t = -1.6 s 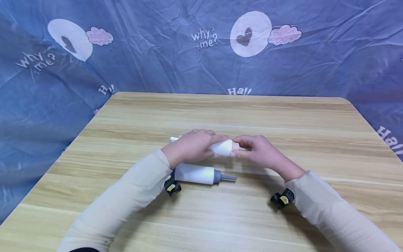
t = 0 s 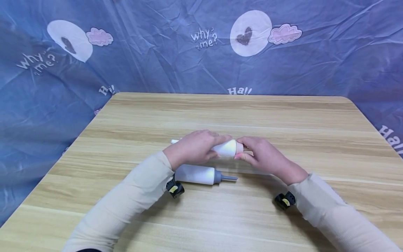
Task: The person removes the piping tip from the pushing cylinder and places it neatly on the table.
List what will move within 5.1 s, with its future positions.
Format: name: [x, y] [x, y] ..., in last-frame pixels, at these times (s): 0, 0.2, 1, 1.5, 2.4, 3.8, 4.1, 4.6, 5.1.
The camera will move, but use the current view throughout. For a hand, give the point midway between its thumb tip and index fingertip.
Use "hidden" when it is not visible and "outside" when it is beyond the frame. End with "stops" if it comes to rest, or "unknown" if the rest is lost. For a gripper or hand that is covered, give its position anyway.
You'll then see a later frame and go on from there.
right hand: [238, 152] [239, 152] [240, 150] [243, 145] [242, 147] stops

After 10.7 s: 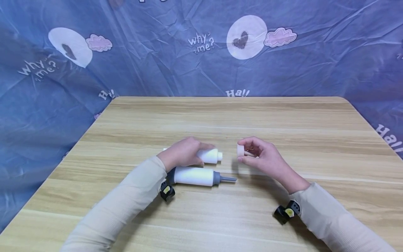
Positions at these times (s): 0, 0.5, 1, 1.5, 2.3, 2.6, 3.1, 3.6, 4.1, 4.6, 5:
pink screw ring: [241, 150] [241, 150] [240, 152] [237, 152] [236, 152] [236, 151] [235, 152] [235, 152] [233, 149] [230, 148] [229, 148]
long pink piping tip: [249, 154] [249, 154] [248, 155] [246, 156] hidden hidden hidden hidden [240, 153] [238, 151] [237, 148]
left hand: [214, 157] [212, 157] [212, 157] [217, 155] [234, 150] [236, 150] [236, 152] [238, 153] [235, 150] [232, 148] [231, 149]

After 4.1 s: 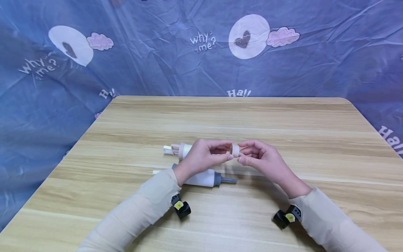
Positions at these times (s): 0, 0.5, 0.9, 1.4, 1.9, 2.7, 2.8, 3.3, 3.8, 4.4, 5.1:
pink screw ring: [236, 150] [232, 148] [231, 149] [232, 149] [233, 151] [233, 152] [233, 152] [234, 152] [239, 151] [268, 142] [293, 148]
long pink piping tip: [242, 153] [240, 152] [239, 149] [239, 149] [230, 151] [227, 150] [227, 150] [228, 151] [231, 150] [244, 148] [267, 153]
left hand: [237, 151] [234, 148] [233, 150] [234, 150] [235, 151] [235, 152] [235, 152] [237, 154] [240, 152] [250, 148] [273, 156]
right hand: [243, 153] [249, 154] [251, 149] [249, 151] [245, 153] [244, 153] [244, 152] [239, 154] [242, 153] [273, 142] [298, 148]

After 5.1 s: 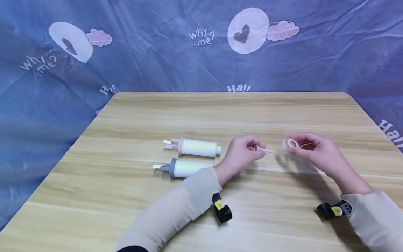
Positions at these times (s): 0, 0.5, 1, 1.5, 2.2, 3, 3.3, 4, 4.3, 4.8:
long pink piping tip: [264, 149] [271, 152] [273, 153] [273, 152] [273, 152] [269, 151] stops
left hand: [271, 152] [279, 155] [282, 154] [280, 152] [282, 151] [229, 133] [211, 146] [211, 165] [208, 171] [208, 173]
right hand: [296, 144] [296, 148] [295, 150] [293, 151] [292, 151] [280, 137] [273, 139] [270, 143] [266, 148] [258, 151]

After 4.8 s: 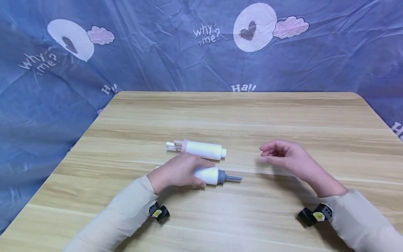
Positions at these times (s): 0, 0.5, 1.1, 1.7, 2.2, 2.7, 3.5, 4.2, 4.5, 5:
white piping cylinder with gray ends: [199, 174] [201, 172] [213, 166] [213, 169] [212, 173] [211, 175] [213, 172] stops
left hand: [213, 177] [216, 175] [230, 169] [231, 171] [231, 175] [230, 178] [232, 175] stops
right hand: [266, 155] [253, 157] [239, 166] [237, 171] [239, 178] [239, 181] [240, 176] [244, 169] [244, 171] [242, 173]

